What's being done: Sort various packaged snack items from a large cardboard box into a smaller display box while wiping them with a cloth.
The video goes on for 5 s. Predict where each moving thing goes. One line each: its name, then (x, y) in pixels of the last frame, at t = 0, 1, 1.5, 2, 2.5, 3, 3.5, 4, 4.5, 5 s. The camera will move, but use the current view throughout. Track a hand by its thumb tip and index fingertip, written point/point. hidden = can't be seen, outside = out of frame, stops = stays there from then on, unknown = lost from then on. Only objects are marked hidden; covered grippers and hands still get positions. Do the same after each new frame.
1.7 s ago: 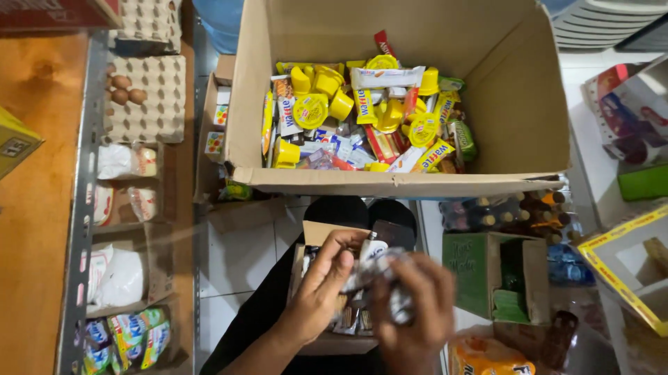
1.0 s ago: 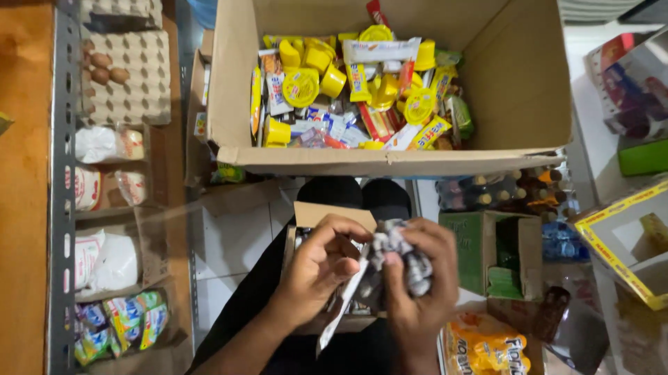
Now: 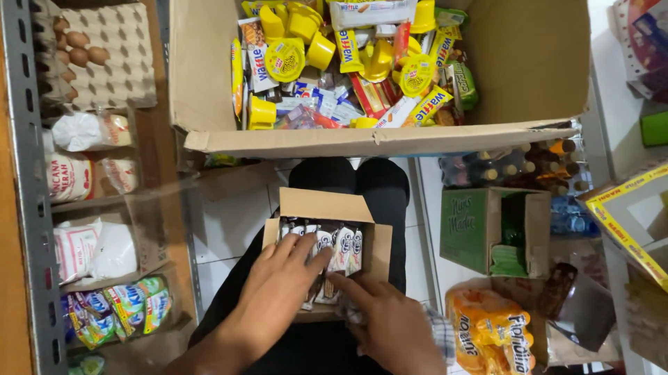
grey checkered cloth: (402, 323) (422, 293) (458, 260) (477, 243) (447, 135) (443, 133) (451, 132) (433, 187) (345, 232) (347, 238)
white and brown wafer bar: (323, 260) (332, 242) (332, 242) (332, 242) (332, 242) (332, 242) (332, 242) (332, 242) hidden hidden
white and brown wafer bar: hidden hidden hidden hidden hidden hidden (297, 72) (352, 141) (353, 171) (341, 182)
yellow jelly cup: (284, 59) (284, 59) (284, 59) (284, 59) (305, 67) outside stops
left hand: (303, 277)/(325, 246) (321, 249)/(327, 216) (308, 246)/(327, 221) (302, 171)/(321, 144) (302, 89)/(299, 56) (293, 64)/(295, 56) (293, 83)/(284, 71) (338, 152)/(347, 133) (313, 232)/(340, 173) (316, 247)/(332, 179)
right hand: (352, 323)/(335, 271) (379, 295)/(362, 244) unknown

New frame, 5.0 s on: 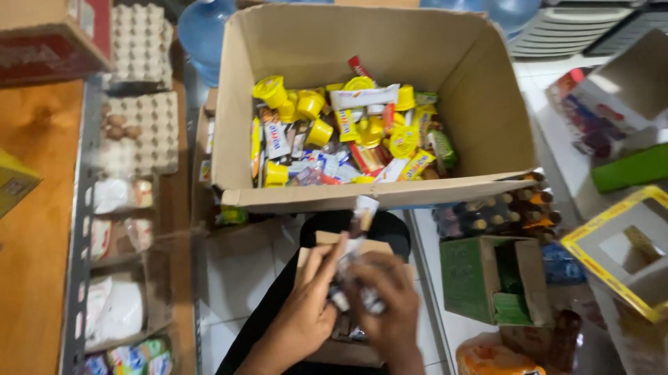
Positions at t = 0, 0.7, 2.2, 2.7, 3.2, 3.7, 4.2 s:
grey checkered cloth: (363, 289) (417, 252) (381, 304) (379, 304) (356, 324) (370, 324) (391, 308)
white and brown wafer bar: (353, 240) (371, 270) (372, 266) (381, 283) (361, 265) (356, 265) (360, 277)
left hand: (334, 299)/(346, 238) (361, 280)/(370, 254) (348, 274)/(360, 258) (359, 302)/(374, 276) (347, 274)/(358, 255) (349, 273)/(348, 246) (353, 277)/(359, 256)
right hand: (356, 278)/(361, 262) (403, 246)/(412, 232) (368, 300)/(376, 281) (369, 302)/(380, 288) (347, 324)/(347, 305) (363, 309)/(368, 293) (374, 294)/(385, 278)

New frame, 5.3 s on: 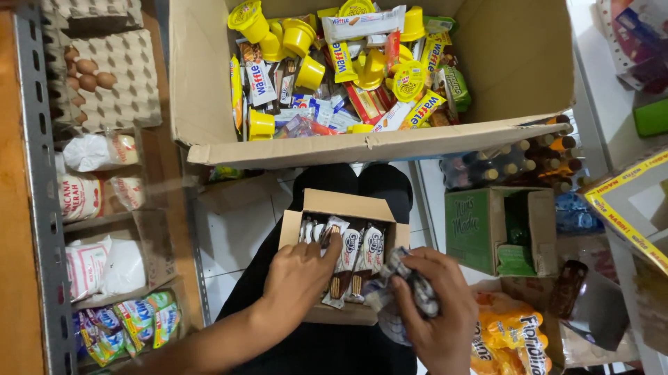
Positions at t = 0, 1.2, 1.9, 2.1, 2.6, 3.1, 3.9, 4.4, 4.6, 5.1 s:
grey checkered cloth: (405, 294) (377, 291) (419, 130) (423, 131) (502, 188) (376, 218) (312, 289) (333, 273) (334, 281) (318, 290)
white and brown wafer bar: (330, 240) (320, 255) (320, 255) (320, 255) (320, 255) hidden hidden hidden hidden hidden
white and brown wafer bar: (286, 83) (286, 83) (286, 83) (295, 83) (335, 47) (340, 257) (307, 217) (309, 224) (311, 219) (309, 225)
left hand: (321, 259)/(332, 234) (304, 218)/(307, 192) (287, 102)/(287, 103) (285, 117)/(284, 117) (324, 39)/(328, 35) (337, 211)/(358, 203) (295, 189)/(322, 161) (303, 209)/(311, 185) (289, 198)/(304, 184) (291, 193)/(306, 189)
right hand: (398, 276)/(410, 260) (365, 299)/(382, 276) (394, 129)/(411, 113) (396, 129)/(410, 116) (496, 183)/(507, 178) (352, 214)/(366, 200) (303, 292)/(307, 275) (319, 273)/(324, 258) (320, 279)/(325, 261) (313, 287)/(313, 270)

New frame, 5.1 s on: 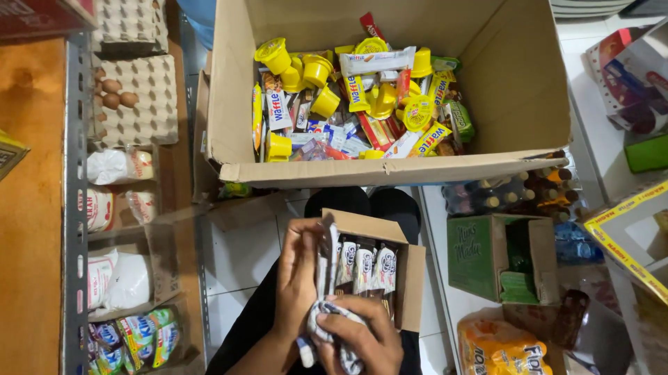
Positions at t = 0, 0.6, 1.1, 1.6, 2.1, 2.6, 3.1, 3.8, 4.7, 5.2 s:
grey checkered cloth: (334, 331) (330, 342) (337, 333) (350, 318) (393, 287) (449, 320) (468, 340) (401, 337) (380, 336) (388, 338)
white and brown wafer bar: (326, 266) (321, 275) (334, 268) (336, 271) (347, 285) (369, 280) stops
left hand: (310, 235)/(323, 230) (309, 234)/(328, 229) (321, 244)/(337, 238) (330, 249)/(333, 229) (336, 259)/(347, 242) (341, 259)/(345, 240) (345, 338)/(338, 291) (336, 281)/(345, 256) (332, 303)/(343, 264) (332, 309)/(346, 265)
right hand: (328, 328)/(330, 311) (318, 341)/(324, 328) (327, 336)/(332, 319) (342, 320)/(348, 300) (382, 287)/(397, 272) (458, 308)/(471, 293) (479, 329)/(500, 317) (380, 349)/(370, 306) (353, 340)/(357, 298) (372, 337)/(369, 293)

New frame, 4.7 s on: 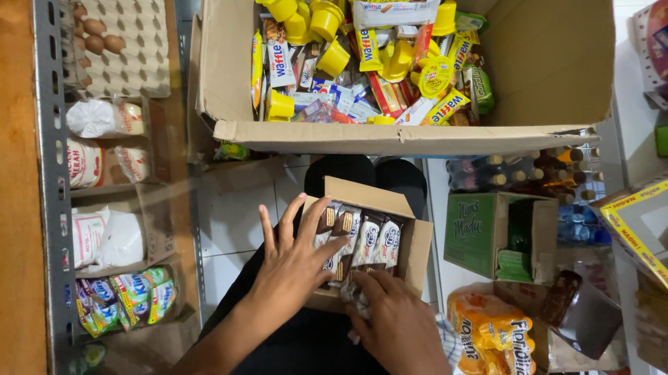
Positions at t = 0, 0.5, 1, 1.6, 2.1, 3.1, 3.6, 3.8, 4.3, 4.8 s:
grey checkered cloth: (381, 310) (390, 313) (423, 290) (432, 195) (420, 198) (459, 210) (465, 228) (437, 266) (370, 272) (367, 288)
white and brown wafer bar: hidden hidden hidden hidden hidden (385, 244) (383, 261) (378, 265) (350, 227) (359, 223)
left hand: (332, 276)/(345, 237) (332, 283)/(349, 239) (331, 262)/(363, 250) (325, 51)/(333, 48) (284, 69)/(284, 66) (350, 265)/(335, 262) (336, 277)/(319, 272) (327, 260)/(316, 251) (324, 196)/(375, 175) (310, 206)/(363, 198)
right hand: (353, 314)/(358, 272) (373, 312)/(371, 268) (410, 287)/(414, 250) (414, 204)/(440, 145) (404, 211)/(425, 154) (430, 202)/(445, 185) (468, 205)/(479, 191) (447, 245)/(450, 219) (329, 273)/(341, 258) (328, 283)/(337, 270)

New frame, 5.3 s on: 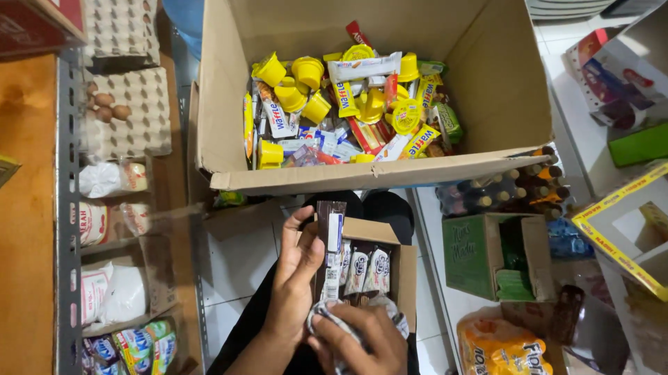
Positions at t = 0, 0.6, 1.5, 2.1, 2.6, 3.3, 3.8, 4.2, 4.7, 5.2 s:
grey checkered cloth: (353, 325) (349, 326) (363, 317) (344, 322) (433, 297) (422, 304) (411, 284) (410, 269) (398, 255) (397, 246)
white and brown wafer bar: (331, 255) (340, 274) (341, 272) (329, 272) (342, 284) (344, 290) (347, 274) (352, 259) stops
left hand: (319, 241)/(318, 211) (323, 260)/(344, 238) (329, 255)/(343, 246) (319, 254)/(333, 240) (335, 263)/(345, 237) (348, 302)/(358, 280) (353, 321)/(359, 289) (350, 312)/(361, 290) (267, 108)/(277, 102) (260, 142)/(259, 135)
right hand: (319, 327)/(323, 313) (317, 329)/(326, 314) (336, 311)/(347, 291) (323, 320)/(335, 305) (425, 275)/(439, 263) (416, 283)/(429, 269) (401, 275)/(409, 258) (397, 267)/(404, 249) (385, 257)/(392, 236) (386, 254)/(389, 233)

